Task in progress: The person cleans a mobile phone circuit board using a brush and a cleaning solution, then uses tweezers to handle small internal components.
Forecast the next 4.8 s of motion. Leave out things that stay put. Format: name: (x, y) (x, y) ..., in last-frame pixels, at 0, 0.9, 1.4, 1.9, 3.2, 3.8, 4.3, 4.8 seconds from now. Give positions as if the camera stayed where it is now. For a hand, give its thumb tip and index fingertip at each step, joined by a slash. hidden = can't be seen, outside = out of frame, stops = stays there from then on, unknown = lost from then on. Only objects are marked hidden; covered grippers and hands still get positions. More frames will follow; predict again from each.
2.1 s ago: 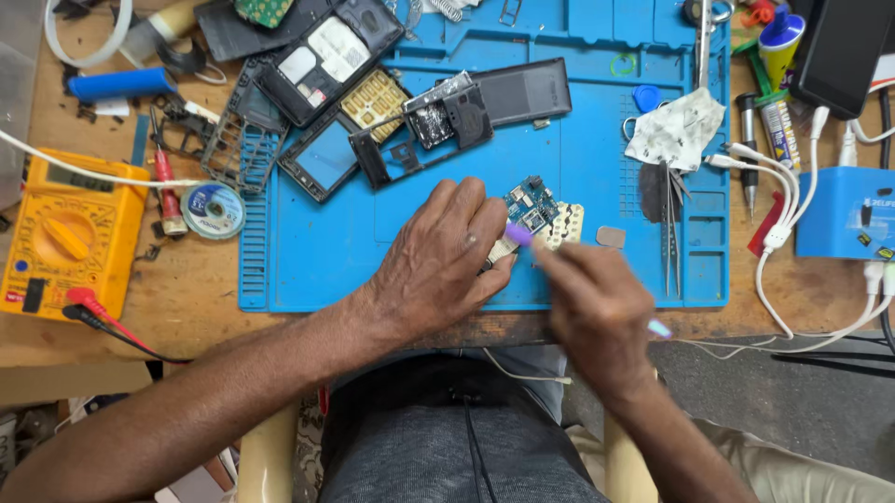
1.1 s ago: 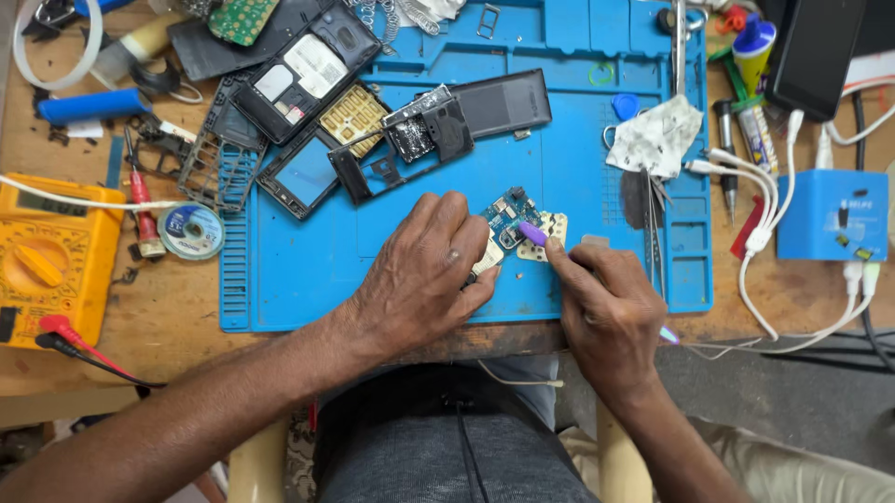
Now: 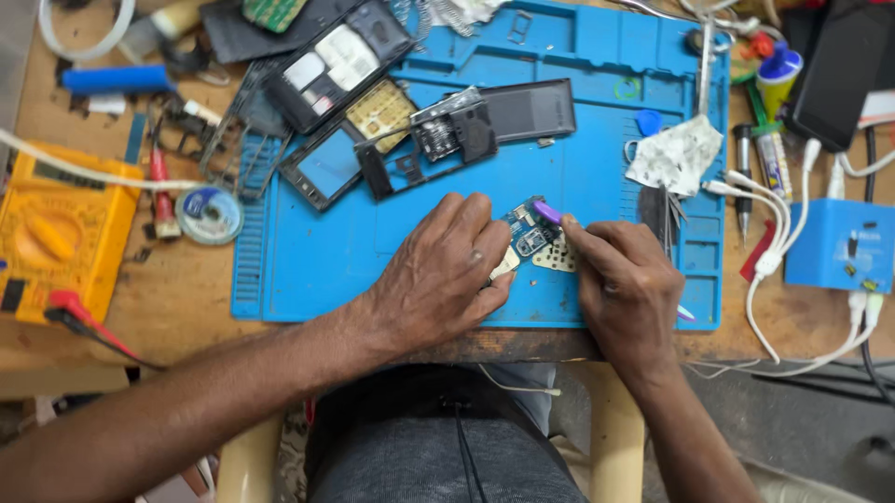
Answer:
purple toothbrush: (614, 260) (585, 279) (589, 263) (597, 263) (628, 231) (642, 226) (625, 229) (643, 210)
left hand: (508, 281)/(491, 255) (508, 279)/(491, 249) (506, 278)/(487, 249) (506, 275)/(487, 250) (489, 262)/(486, 233) (484, 258)/(481, 229) stops
right hand: (579, 247)/(565, 216) (558, 252)/(538, 226) (557, 247)/(537, 220) (563, 244)/(542, 218) (611, 239)/(577, 221) (613, 232)/(584, 217) (606, 235)/(573, 220) (612, 222)/(574, 205)

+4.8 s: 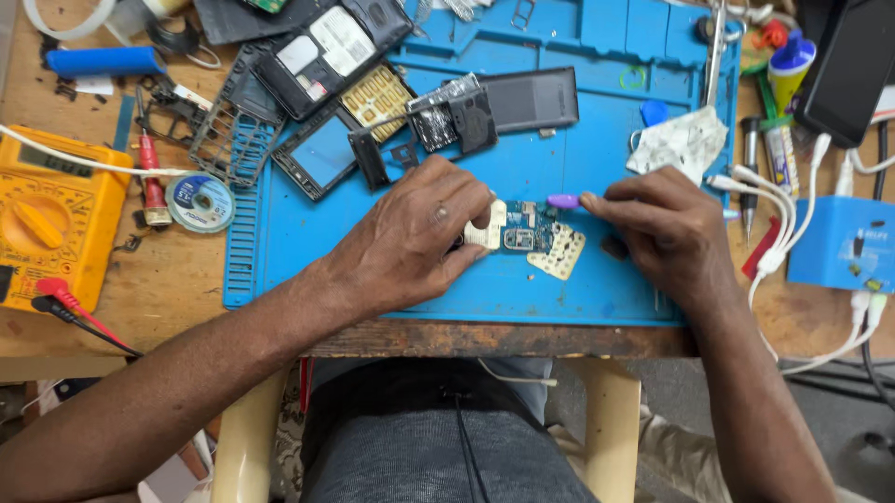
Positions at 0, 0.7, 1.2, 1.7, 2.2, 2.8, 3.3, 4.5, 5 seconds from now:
purple toothbrush: (643, 208) (638, 208) (638, 244) (627, 256) (607, 248) (618, 230) (626, 222) (693, 170) (693, 170)
metal tweezers: (657, 299) (657, 299) hidden hidden hidden hidden hidden (665, 242) (616, 227)
right hand: (611, 220)/(574, 201) (606, 219)/(569, 198) (609, 253)/(567, 228) (604, 257)/(568, 233) (583, 252)/(547, 238) (585, 248)/(548, 228) (603, 229)/(574, 213) (613, 248)/(629, 230) (554, 232)/(555, 215)

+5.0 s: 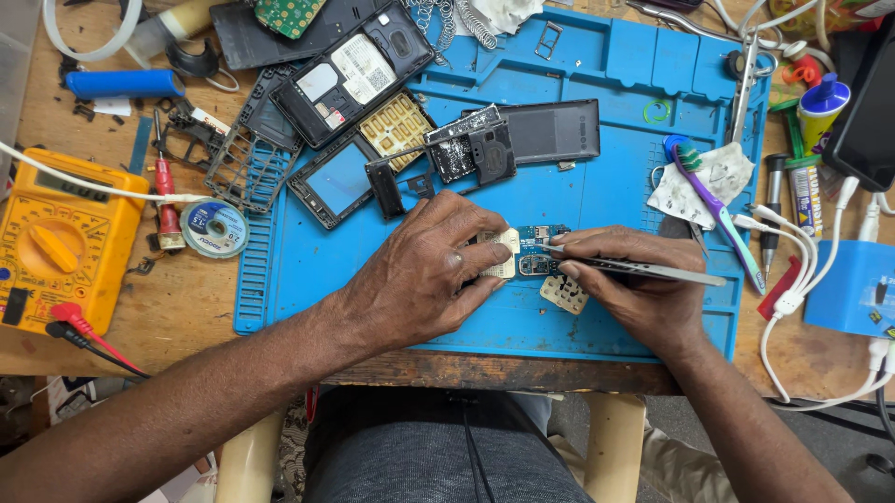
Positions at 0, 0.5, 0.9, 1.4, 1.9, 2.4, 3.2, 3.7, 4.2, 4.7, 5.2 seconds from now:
purple toothbrush: (717, 211) (717, 211) (717, 211) (717, 211) (717, 211) (717, 211) (717, 211) (769, 234) (633, 285) (627, 278) (619, 275)
metal tweezers: (632, 267) (626, 262) (625, 262) (624, 261) (624, 261) (623, 262) (649, 283) (645, 420) stops
stained white cloth: (702, 183) (702, 183) (702, 183) (702, 183) (702, 183) (702, 183) (702, 183) (731, 243) (613, 308) (612, 370) (612, 370)
left hand: (497, 286)/(502, 260) (496, 285)/(504, 260) (497, 285)/(504, 260) (497, 282)/(503, 259) (498, 281)/(502, 256) (497, 280)/(501, 257) (499, 283)/(503, 259) (496, 288)/(517, 243) (495, 289)/(518, 231) stops
right hand: (567, 265)/(570, 248) (564, 264)/(565, 246) (565, 265)/(566, 247) (563, 264)/(564, 246) (561, 264)/(562, 246) (561, 262)/(562, 243) (667, 298)/(698, 312) (753, 251)/(746, 215) (603, 289)/(599, 269) (598, 273)/(586, 256) (592, 273)/(579, 254)

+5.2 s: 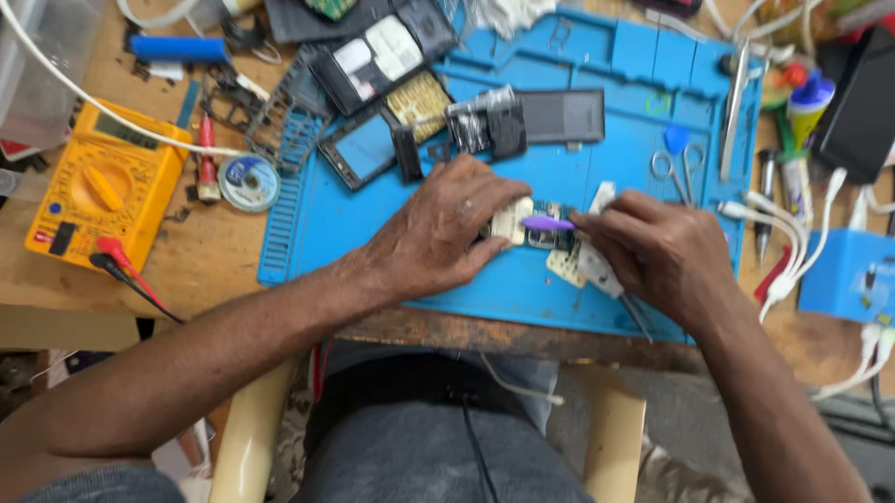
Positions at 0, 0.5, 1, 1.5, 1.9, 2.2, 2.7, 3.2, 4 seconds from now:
purple toothbrush: (620, 233) (715, 222) (642, 238) (638, 232) (633, 236) (619, 247) (626, 238) (660, 239) (721, 217)
blue phone circuit board with keypad sheet: (531, 224) (533, 221) (532, 224) (532, 220) (529, 222) (529, 220) (532, 218) (532, 218) (502, 220)
stained white cloth: (598, 245) (598, 245) (598, 245) (598, 245) (598, 245) (598, 245) (598, 245) (598, 245) (546, 215)
right hand: (595, 238)/(582, 220) (668, 218)/(668, 201) (599, 241)/(575, 217) (595, 244)/(567, 222) (601, 249)/(571, 229) (597, 244)/(569, 227) (587, 243)/(564, 220) (627, 240)/(615, 220) (511, 302)/(536, 230)

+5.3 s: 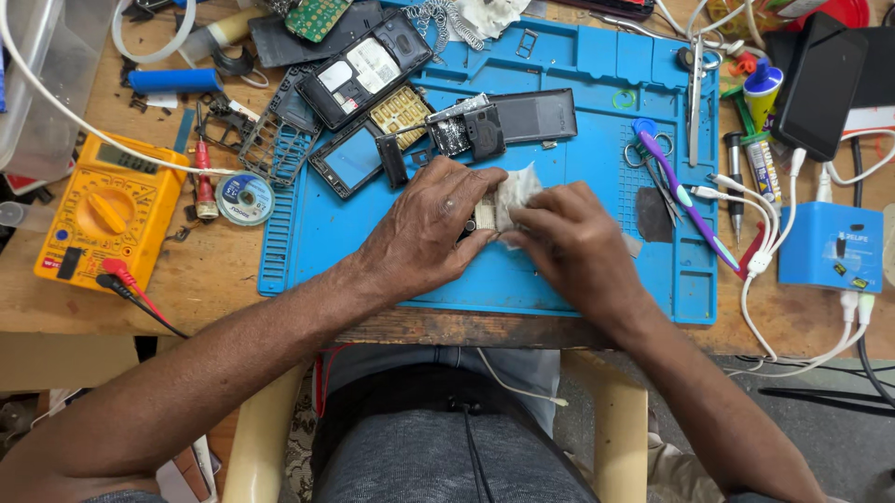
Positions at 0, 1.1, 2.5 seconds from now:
blue phone circuit board with keypad sheet: (487, 215) (490, 216) (525, 226)
stained white cloth: (519, 197) (534, 204) (707, 178)
left hand: (491, 239)/(502, 172) (493, 236)/(505, 172) (489, 238)/(524, 184)
right hand: (518, 236)/(525, 211) (500, 281)/(533, 211) (548, 270)/(565, 200)

